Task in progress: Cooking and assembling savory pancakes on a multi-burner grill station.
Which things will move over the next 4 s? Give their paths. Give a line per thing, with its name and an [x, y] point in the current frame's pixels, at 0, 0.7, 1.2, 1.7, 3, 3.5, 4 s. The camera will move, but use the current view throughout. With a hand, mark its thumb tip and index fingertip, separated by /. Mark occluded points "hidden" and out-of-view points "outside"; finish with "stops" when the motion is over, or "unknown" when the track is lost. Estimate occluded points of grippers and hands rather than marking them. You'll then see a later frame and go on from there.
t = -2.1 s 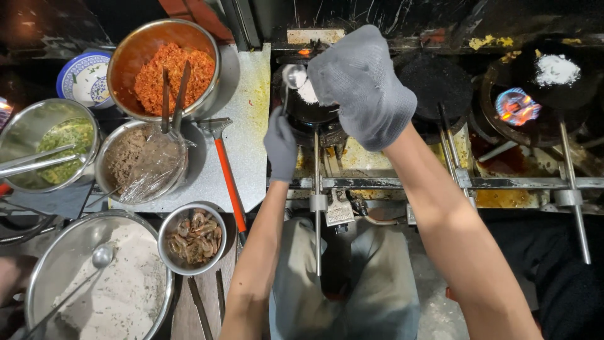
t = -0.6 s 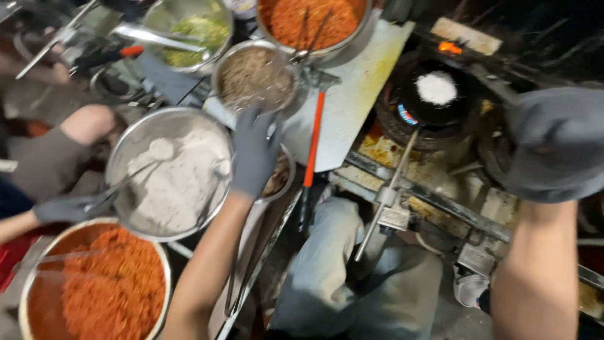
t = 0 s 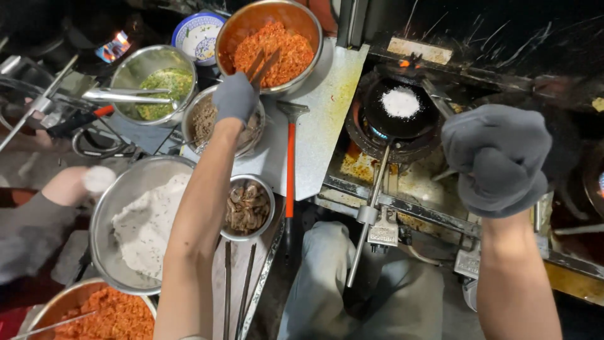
long-handled black pancake press: [393, 134] [402, 138] [404, 136] [417, 142] [439, 153] [426, 149] [409, 125]
dark metal tongs: [255, 77] [237, 58] [250, 72] [250, 59] [396, 111] [316, 131] [272, 84]
left hand: [253, 80]/[244, 84] [232, 71]/[228, 69] [246, 82]/[241, 83] [244, 72]/[244, 74] [386, 137]/[379, 130] [324, 137]/[315, 124] [321, 178]/[318, 158]
right hand: [496, 145]/[478, 172] [485, 152]/[500, 170] [527, 146]/[498, 166] [491, 132]/[502, 162] [477, 100]/[483, 134] [436, 167]/[438, 167] [362, 282]/[369, 283]

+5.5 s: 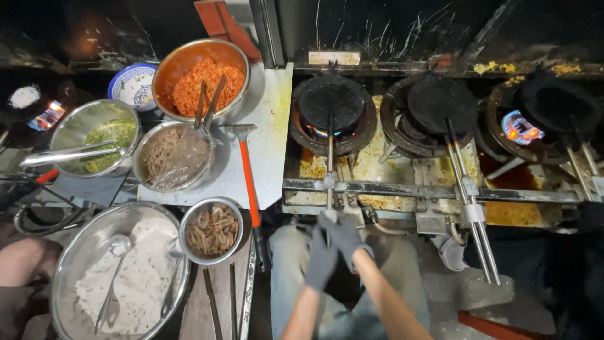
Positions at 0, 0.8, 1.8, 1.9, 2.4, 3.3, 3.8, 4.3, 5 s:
left hand: [336, 236]/[323, 222] [326, 249]/[334, 247] [339, 246]/[333, 238] [340, 247]/[333, 239] stops

